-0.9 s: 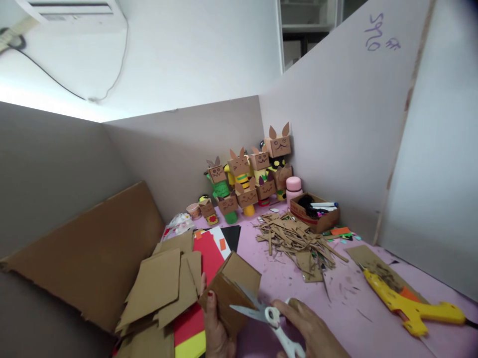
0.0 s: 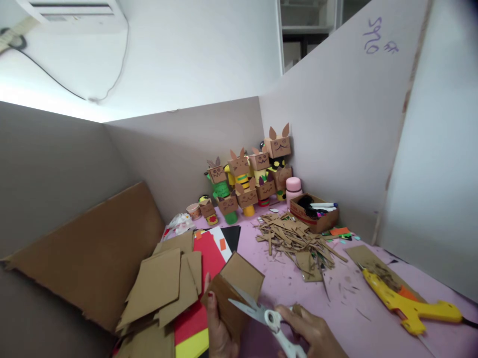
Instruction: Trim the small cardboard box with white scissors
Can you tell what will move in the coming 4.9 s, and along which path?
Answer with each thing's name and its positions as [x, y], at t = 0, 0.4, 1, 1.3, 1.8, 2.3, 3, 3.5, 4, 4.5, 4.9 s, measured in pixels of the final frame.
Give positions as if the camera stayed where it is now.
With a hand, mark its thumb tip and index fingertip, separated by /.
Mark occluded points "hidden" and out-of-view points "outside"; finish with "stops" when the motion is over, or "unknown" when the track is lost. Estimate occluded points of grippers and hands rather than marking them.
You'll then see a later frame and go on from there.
small cardboard box: [235, 292] [234, 293] [236, 293] [235, 293] [241, 293] [241, 293] [245, 294] [238, 292] [246, 295] stops
white scissors: [271, 319] [271, 316] [272, 315] [272, 313] [275, 311] [275, 308] [278, 309] [278, 303] [277, 307] stops
left hand: [213, 291]/[212, 279] [211, 291]/[210, 279] [215, 288]/[209, 278] [214, 287]/[207, 277] [221, 288]/[212, 278] [219, 288]/[212, 277] [224, 288]/[214, 277] [218, 289]/[211, 278] [225, 289]/[214, 277] stops
right hand: [281, 354]/[272, 316] [282, 348]/[271, 313] [287, 340]/[274, 310] [288, 335]/[274, 309] [294, 331]/[279, 306] [288, 333]/[277, 302] [291, 334]/[279, 306] [291, 331]/[278, 300] [292, 336]/[276, 298] [298, 329]/[280, 297] [290, 337]/[277, 309]

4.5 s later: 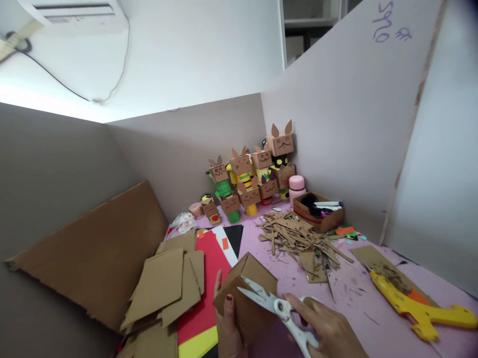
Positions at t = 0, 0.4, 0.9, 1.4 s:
right hand: [302, 332]/[283, 299] [294, 340]/[280, 310] [295, 340]/[280, 304] [296, 335]/[282, 302]

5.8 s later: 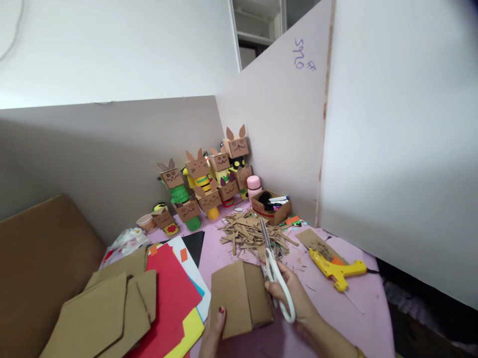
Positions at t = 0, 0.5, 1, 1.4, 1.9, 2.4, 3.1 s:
small cardboard box: [240, 297] [231, 299] [232, 298] [232, 298] [230, 300] [226, 299] hidden
white scissors: [272, 263] [265, 271] [266, 268] [267, 267] [265, 271] stops
left hand: [218, 304]/[219, 285] [213, 303]/[208, 288] [214, 305]/[211, 288] [212, 306]/[212, 289] [209, 308]/[211, 290] [208, 306]/[205, 291] unknown
right hand: [264, 285]/[263, 264] [261, 298]/[258, 275] [261, 296]/[259, 273] [261, 293]/[258, 271] [258, 303]/[258, 279] [258, 303]/[256, 278] [258, 299]/[256, 270]

